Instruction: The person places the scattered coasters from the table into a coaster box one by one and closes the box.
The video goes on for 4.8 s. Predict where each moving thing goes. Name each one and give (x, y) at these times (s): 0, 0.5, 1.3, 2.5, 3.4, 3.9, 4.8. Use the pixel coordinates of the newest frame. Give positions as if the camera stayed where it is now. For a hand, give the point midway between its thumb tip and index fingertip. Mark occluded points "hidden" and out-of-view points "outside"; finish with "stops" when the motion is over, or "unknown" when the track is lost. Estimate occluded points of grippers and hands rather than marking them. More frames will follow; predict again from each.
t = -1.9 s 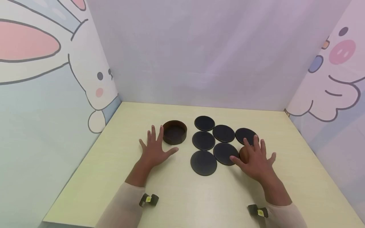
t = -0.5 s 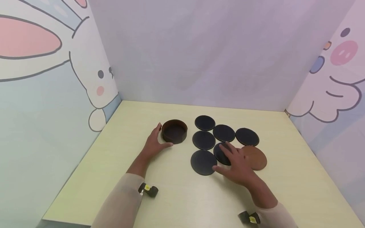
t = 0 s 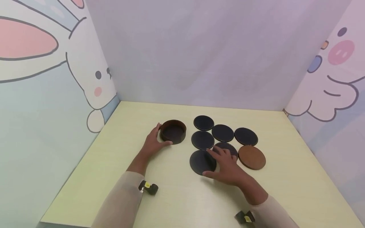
black round coaster: (202, 163) (202, 163) (201, 163) (199, 160) (197, 146) (193, 139) (178, 130)
right hand: (206, 163) (199, 164) (198, 165) (197, 162) (194, 149) (190, 141) (175, 130)

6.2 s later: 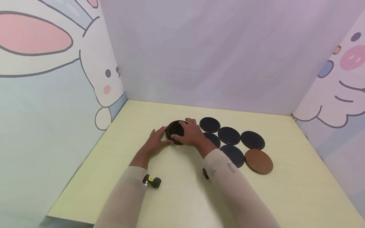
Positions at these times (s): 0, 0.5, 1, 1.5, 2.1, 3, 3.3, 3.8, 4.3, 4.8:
black round coaster: (212, 140) (212, 140) (212, 140) (212, 140) (207, 142) (207, 142) (206, 141) (206, 139) stops
right hand: (176, 129) (186, 128) (199, 130) (201, 138) (204, 141) (204, 141) (203, 140) (202, 139) stops

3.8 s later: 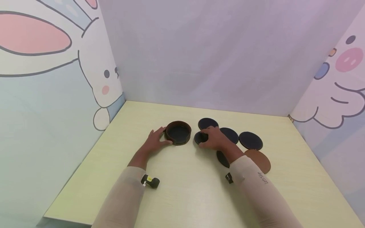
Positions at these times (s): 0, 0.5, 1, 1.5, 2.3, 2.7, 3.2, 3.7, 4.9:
black round coaster: (204, 139) (203, 136) (203, 137) (203, 137) (200, 129) (192, 129) (181, 130) (178, 130) (177, 132)
right hand: (201, 139) (201, 136) (201, 137) (201, 138) (197, 130) (189, 130) (179, 129) (174, 130) (181, 121)

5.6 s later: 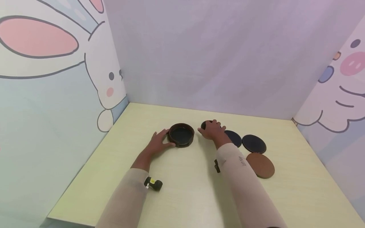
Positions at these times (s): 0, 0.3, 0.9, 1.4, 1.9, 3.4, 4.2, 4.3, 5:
black round coaster: (210, 127) (210, 127) (209, 128) (208, 128) (208, 127) (205, 123) (193, 126) (192, 126) (181, 130)
right hand: (204, 126) (208, 129) (207, 129) (205, 128) (205, 129) (202, 124) (190, 128) (189, 128) (179, 133)

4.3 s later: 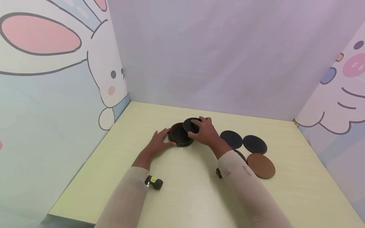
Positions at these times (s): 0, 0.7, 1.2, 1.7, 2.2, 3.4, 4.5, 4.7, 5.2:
black round coaster: (193, 125) (182, 130) (181, 132) stops
right hand: (190, 127) (181, 133) (179, 132) (188, 128) (209, 127) (225, 139) (227, 136) stops

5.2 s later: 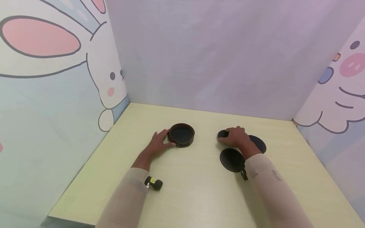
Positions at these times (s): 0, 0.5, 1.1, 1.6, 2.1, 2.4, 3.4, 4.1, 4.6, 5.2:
black round coaster: (228, 137) (221, 131) (210, 128) (198, 130) (187, 131) (183, 131) (181, 133) stops
right hand: (225, 135) (217, 131) (206, 129) (195, 130) (184, 132) (180, 132) (185, 130) (202, 134) (213, 143) (221, 154)

